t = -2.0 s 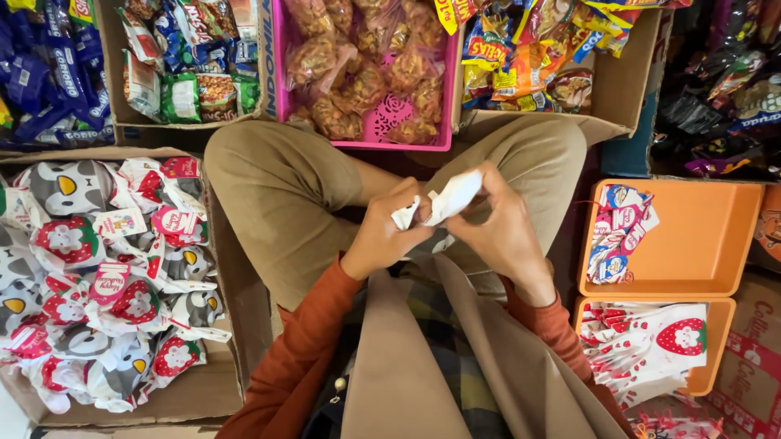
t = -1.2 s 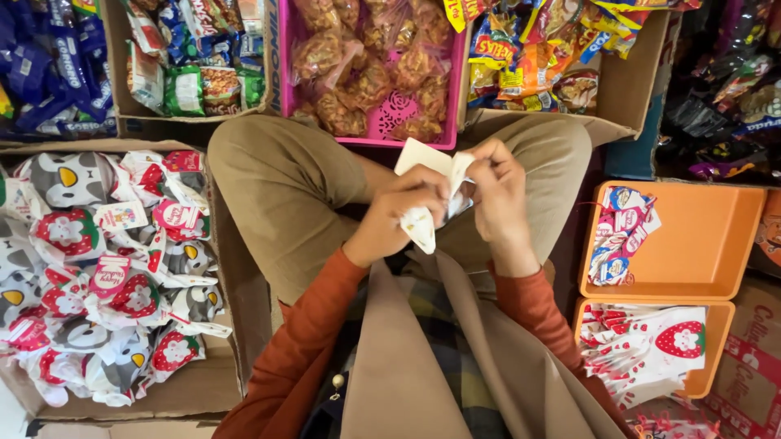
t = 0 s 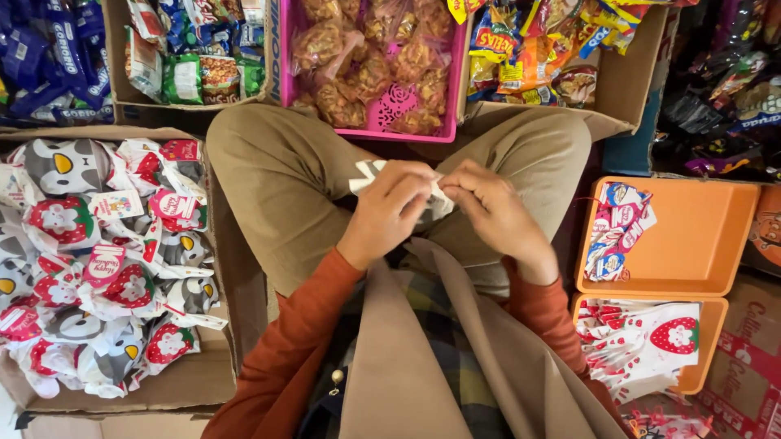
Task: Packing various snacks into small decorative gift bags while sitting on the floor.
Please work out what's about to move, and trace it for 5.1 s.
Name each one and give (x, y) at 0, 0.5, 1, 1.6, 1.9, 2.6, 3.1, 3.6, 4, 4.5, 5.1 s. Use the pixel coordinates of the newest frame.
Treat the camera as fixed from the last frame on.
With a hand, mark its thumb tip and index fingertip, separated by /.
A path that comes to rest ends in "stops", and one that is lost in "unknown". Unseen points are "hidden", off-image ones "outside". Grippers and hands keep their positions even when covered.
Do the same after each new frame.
penguin-print gift bag: (430, 202) (457, 204) (487, 198) (345, 187) (157, 255) (124, 174) (81, 181) stops
strawberry-print gift bag: (669, 335) (669, 335) (669, 335) (669, 335) (669, 335) (669, 335) (669, 335) (669, 335) (685, 358) (681, 356) (739, 293)
left hand: (427, 183)/(433, 189) (445, 208)/(431, 217) (470, 226)/(457, 191) (324, 202)/(307, 173) (139, 268)/(109, 265) (100, 176)/(42, 189) (138, 120)/(66, 112) (308, 109)/(286, 87) (308, 106)/(296, 89) (301, 106)/(288, 94) (352, 119)/(342, 94)
right hand: (444, 187)/(440, 196) (484, 168)/(486, 156) (538, 144)/(544, 134) (571, 110)/(577, 113) (583, 115)/(589, 114) (568, 135)/(568, 131) (586, 108)/(584, 106) (708, 295)/(707, 293) (649, 372)/(677, 369) (674, 386)/(676, 380) (730, 336)/(750, 349)

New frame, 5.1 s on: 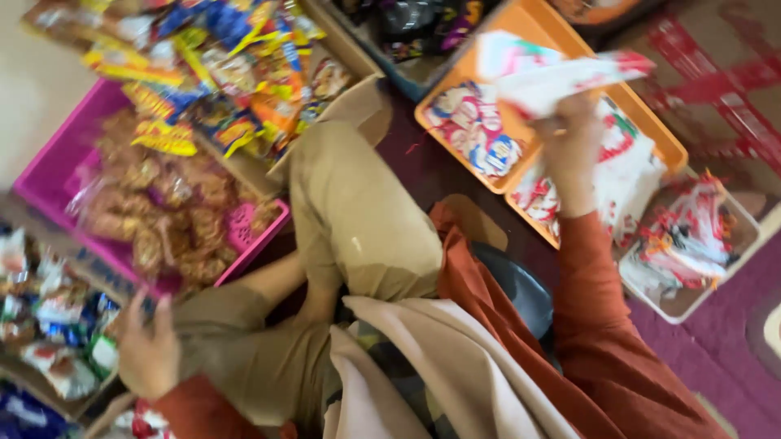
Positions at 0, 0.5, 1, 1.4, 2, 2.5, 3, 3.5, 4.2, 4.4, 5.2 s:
strawberry-print gift bag: (543, 76) (230, 212) (228, 233) (183, 269) (209, 304) (221, 275) (207, 316) (219, 314) (91, 400) (87, 403) (111, 391)
clear packet of brown snacks: hidden (99, 307) (99, 307) (99, 307) (99, 307) (99, 307) (99, 307) (99, 307) (99, 307) (126, 296) (118, 381)
left hand: (164, 302)/(144, 293) (287, 254)/(265, 254) (253, 269)/(259, 263) (203, 306)/(199, 288) (192, 343)/(179, 339) (126, 378)/(123, 367) (199, 326)/(204, 311) (232, 320)/(231, 307) (106, 436)/(83, 412) outside/(80, 421) (156, 393)/(119, 370)
right hand: (541, 124)/(555, 120) (306, 202)/(293, 207) (283, 237)/(270, 233) (241, 256)/(239, 270) (253, 242)/(245, 238) (239, 209)/(237, 206) (218, 262)/(209, 252) (220, 289)/(219, 299) (112, 287)/(90, 290) (147, 302)/(110, 298) (144, 388)/(120, 359)

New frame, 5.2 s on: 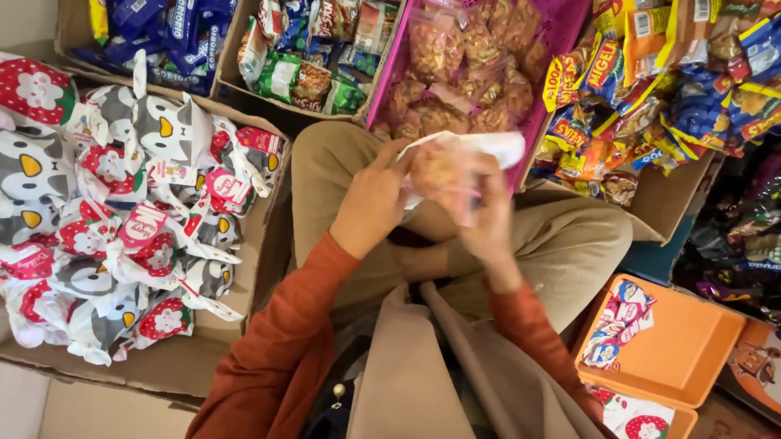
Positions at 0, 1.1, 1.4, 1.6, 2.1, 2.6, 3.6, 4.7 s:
strawberry-print gift bag: (421, 165) (273, 120) (281, 139) (282, 139) (317, 174) (359, 169) (246, 65) (456, 201)
clear packet of brown snacks: (442, 173) (261, 127) (268, 149) (276, 149) hidden hidden hidden hidden
green snack packet: (345, 95) hidden hidden hidden (379, 169) (341, 135) (265, 67) hidden
blue cookie packet: hidden hidden hidden hidden hidden hidden (210, 60) (429, 179)
left hand: (402, 191)/(419, 150) (262, 170)/(233, 103) (268, 185)/(239, 123) (273, 184)/(246, 125) (310, 197)/(310, 130) (326, 202)/(347, 148) (217, 72)/(210, 56) (439, 190)/(423, 191)
right hand: (430, 193)/(458, 165) (370, 97)/(356, 91) (329, 94)/(325, 82) (337, 90)/(333, 67) (378, 170)/(392, 154) (334, 184)/(326, 175) (282, 45)/(268, 29) (452, 175)/(449, 178)

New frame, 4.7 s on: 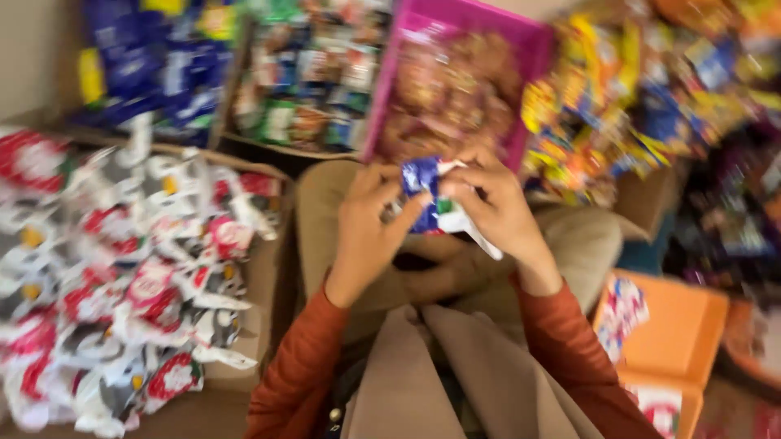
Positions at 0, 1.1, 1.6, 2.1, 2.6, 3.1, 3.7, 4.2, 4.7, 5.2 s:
strawberry-print gift bag: (449, 210) (607, 309) (593, 306) (574, 297) (585, 308) (623, 315) (630, 324) (633, 402) (603, 378) (623, 390)
blue cookie packet: (421, 193) (610, 304) (591, 296) (595, 295) (599, 295) hidden hidden hidden hidden hidden
left hand: (432, 201)/(417, 204) (583, 287)/(617, 282) (583, 288)/(604, 266) (587, 347)/(611, 266) (553, 294)/(607, 261) (604, 307)/(617, 285) (609, 348)/(628, 321) (647, 401)/(622, 390) (623, 364)/(604, 371) (645, 383)/(628, 386)
right hand: (442, 186)/(439, 190) (645, 302)/(643, 310) (599, 300)/(604, 297) (571, 284)/(580, 287) (620, 331)/(645, 307) (609, 375)/(666, 298) (647, 319)/(656, 320) (684, 315)/(699, 323) (687, 356)/(703, 358) (706, 389)/(708, 387)

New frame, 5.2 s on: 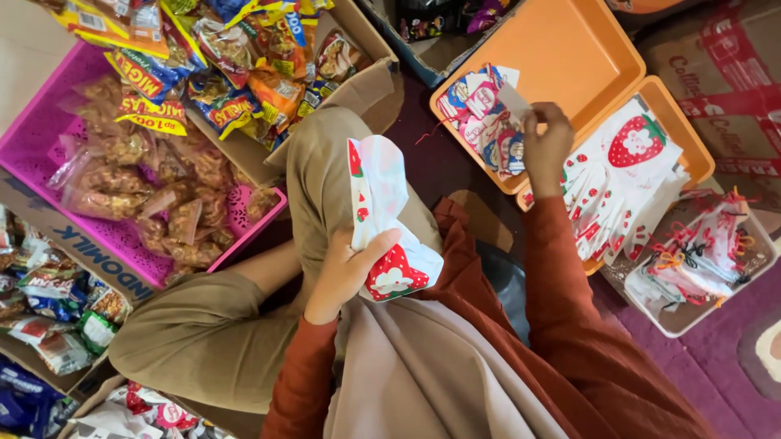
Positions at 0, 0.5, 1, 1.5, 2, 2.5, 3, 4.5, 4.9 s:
strawberry-print gift bag: (393, 261) (286, 287) (223, 296) (204, 316) (186, 315) (174, 322) (164, 346) (177, 308) (174, 356)
pink and white gift tag: (514, 104) (339, 204) (315, 208) (274, 228) (232, 248) (233, 234) hidden (264, 207) (146, 342)
left hand: (398, 237)/(398, 249) (306, 234)/(310, 264) (276, 245)/(280, 247) (288, 260)/(276, 239) (275, 267)/(276, 274) (261, 276)/(265, 281) (262, 274)/(263, 271) (254, 291)/(260, 284) (295, 273)/(256, 252)
right hand: (529, 113)/(529, 109) (349, 212)/(345, 196) (327, 200)/(320, 188) (293, 246)/(279, 234) (276, 232)/(278, 212) (263, 224)/(262, 223) (244, 293)/(241, 285) (290, 167)/(290, 155) (317, 118)/(317, 112)

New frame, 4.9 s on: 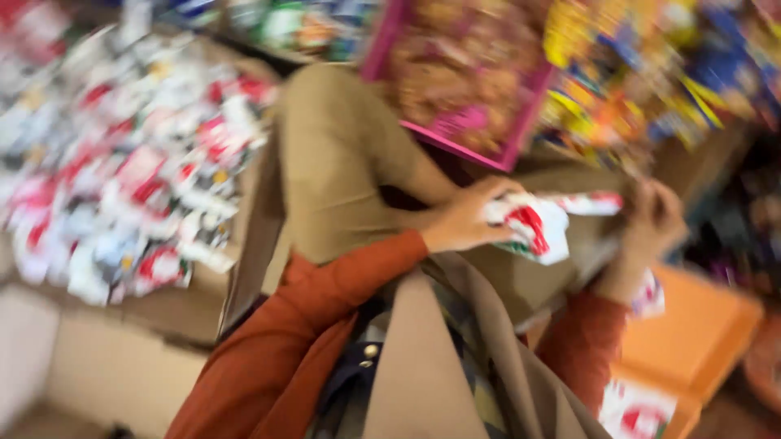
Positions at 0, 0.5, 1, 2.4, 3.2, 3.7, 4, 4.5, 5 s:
strawberry-print gift bag: (532, 227) (222, 147) (160, 132) hidden hidden (211, 165) stops
pink and white gift tag: (425, 141) (188, 66) (140, 108) hidden hidden hidden hidden hidden hidden
strawberry-print gift bag: (639, 417) hidden hidden outside outside (719, 286) (585, 240) (510, 228) (445, 203)
left hand: (512, 238)/(521, 194) (220, 172)/(179, 144) (169, 139)/(130, 122) (396, 114)/(388, 97) (408, 131)/(403, 108) (620, 333)/(650, 325) (608, 283)/(638, 267) (496, 217)/(514, 213) (461, 215)/(476, 190)
right hand: (646, 187)/(648, 182) (637, 174)/(647, 177) (618, 189)/(612, 189) outside outside (691, 342)/(711, 339) (619, 288)/(630, 287) (553, 241)/(558, 228) (468, 214)/(466, 209)

